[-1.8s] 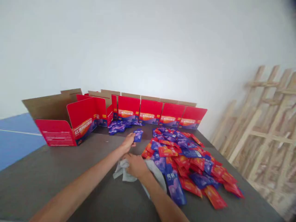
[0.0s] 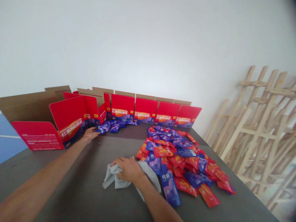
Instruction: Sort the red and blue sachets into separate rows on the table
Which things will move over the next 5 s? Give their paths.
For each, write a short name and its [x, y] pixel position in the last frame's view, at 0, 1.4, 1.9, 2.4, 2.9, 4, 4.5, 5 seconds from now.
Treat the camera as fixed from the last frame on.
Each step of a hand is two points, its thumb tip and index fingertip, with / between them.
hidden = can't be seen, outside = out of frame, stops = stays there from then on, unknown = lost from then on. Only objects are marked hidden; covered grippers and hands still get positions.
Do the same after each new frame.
grey cloth: [121, 178] [128, 172] [130, 169] [122, 179] [125, 176] [122, 182] [142, 171] [142, 172]
blue sachet: [101, 130] [121, 156] [118, 171] [115, 150] [119, 153] [120, 153] hidden hidden
left hand: [101, 126]/[100, 127] [123, 150]/[131, 154] [126, 152]/[132, 153] [117, 145]/[120, 142] [120, 149]/[125, 146] [118, 147]/[124, 145] unknown
right hand: [117, 173]/[112, 166] [126, 158]/[123, 153] [130, 154]/[127, 149] [119, 170]/[115, 164] [124, 164]/[119, 159] [117, 172]/[112, 167] [116, 176]/[113, 168] [114, 176]/[114, 169]

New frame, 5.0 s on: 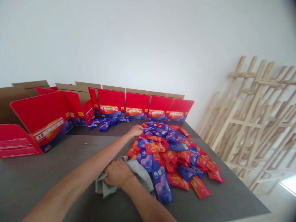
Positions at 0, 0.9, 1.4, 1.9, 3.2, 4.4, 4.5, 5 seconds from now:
grey cloth: [134, 170] [131, 170] [118, 170] [114, 179] [117, 174] [114, 179] [114, 181] [137, 170]
blue sachet: [105, 126] [106, 129] [114, 152] [108, 146] [114, 149] [111, 148] [113, 144] [155, 133]
left hand: [144, 126]/[143, 125] [108, 134]/[106, 128] [110, 156]/[117, 159] [103, 150]/[110, 154] [111, 154]/[113, 149] [106, 148]/[112, 147] [110, 141]/[113, 142] [157, 130]/[156, 130]
right hand: [103, 178]/[104, 171] [105, 174]/[101, 166] [117, 157]/[114, 151] [109, 169]/[103, 164] [117, 160]/[111, 156] [108, 173]/[102, 168] [106, 175]/[101, 169] [104, 173]/[100, 169]

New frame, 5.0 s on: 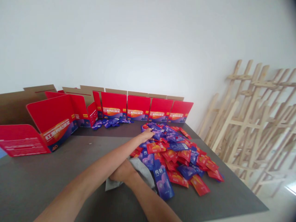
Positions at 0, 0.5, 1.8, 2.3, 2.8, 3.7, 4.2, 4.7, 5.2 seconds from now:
grey cloth: [139, 170] [138, 170] [131, 169] [131, 169] [117, 174] [116, 173] [113, 182] [114, 178] [112, 180]
blue sachet: [97, 126] [97, 126] hidden [98, 124] [106, 148] [115, 149] [112, 152] [113, 151] [108, 150]
left hand: [158, 131]/[157, 131] [151, 131]/[150, 130] unknown
right hand: [108, 172]/[104, 168] [107, 173]/[108, 168] [106, 174]/[104, 166] [108, 173]/[105, 163] [112, 162]/[113, 152] [116, 160]/[113, 153] [109, 170]/[103, 165] [113, 165]/[107, 160] [110, 170]/[101, 164]

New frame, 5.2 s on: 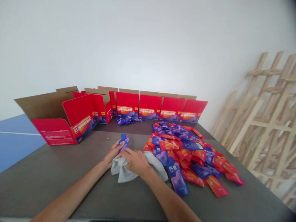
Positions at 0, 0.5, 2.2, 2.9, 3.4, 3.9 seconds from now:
grey cloth: [129, 171] [134, 161] [133, 174] [132, 173] [130, 172] [129, 168]
blue sachet: [123, 144] [125, 162] [160, 127] hidden hidden hidden
blue sachet: hidden hidden [122, 120] [120, 119] [124, 118] [128, 144]
left hand: [127, 142]/[126, 140] [130, 148]/[133, 145] [152, 120]/[153, 120] [125, 116]/[123, 116] [123, 114]/[122, 115] [129, 137]/[131, 136]
right hand: [126, 162]/[118, 157] [137, 152]/[131, 145] [125, 166]/[121, 160] [125, 166]/[121, 160] [126, 164]/[121, 158] [128, 160]/[123, 154]

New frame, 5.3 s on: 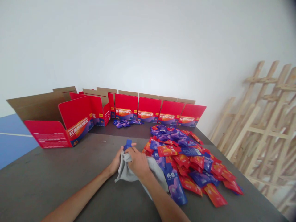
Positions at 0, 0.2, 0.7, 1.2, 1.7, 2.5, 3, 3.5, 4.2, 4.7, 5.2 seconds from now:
grey cloth: [129, 172] [127, 175] [127, 178] [129, 173] [132, 167] [129, 175] [146, 169] [146, 169] [144, 169] stops
blue sachet: [128, 147] [122, 147] [123, 147] [121, 148] [126, 158] [129, 147] [163, 131] hidden hidden hidden hidden
blue sachet: hidden hidden hidden hidden hidden hidden hidden [121, 124] [118, 124] [113, 126] [120, 128]
left hand: [125, 144]/[132, 145] [122, 142]/[131, 142] [121, 141]/[130, 142] [126, 143]/[124, 142] [132, 150]/[135, 149] [128, 141]/[131, 145] [159, 124]/[159, 126] [151, 124]/[152, 124] [123, 130]/[122, 127] [118, 129]/[111, 126] [116, 127]/[123, 128]
right hand: [130, 159]/[125, 154] [127, 163]/[123, 157] [126, 165]/[122, 159] [127, 163]/[121, 157] [134, 156]/[130, 150] [125, 165]/[122, 159] [122, 169]/[121, 163] stops

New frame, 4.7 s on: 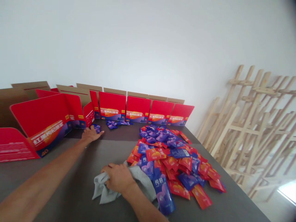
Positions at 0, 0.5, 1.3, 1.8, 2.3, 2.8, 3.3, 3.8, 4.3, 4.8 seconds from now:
grey cloth: [131, 176] [130, 176] [114, 184] [116, 178] [114, 187] [114, 190] [112, 191] [113, 192] [113, 192] [115, 188]
blue sachet: [96, 129] [103, 132] [106, 160] [100, 176] [99, 167] [98, 166] [99, 166] [103, 168] [109, 166] [109, 168]
left hand: [103, 132]/[95, 129] [100, 130]/[109, 131] [114, 156]/[118, 148] [114, 154]/[121, 157] [106, 150]/[118, 150] [105, 148]/[115, 148] [110, 149]/[110, 159] [114, 156]/[114, 157] [115, 157]/[118, 155] [116, 161]/[118, 158]
right hand: [105, 181]/[102, 173] [106, 180]/[103, 171] [111, 173]/[105, 166] [120, 164]/[115, 158] [112, 174]/[107, 169] [110, 179]/[102, 174] [108, 179]/[100, 175] [108, 180]/[101, 174] [106, 183]/[100, 178] [110, 176]/[104, 171]

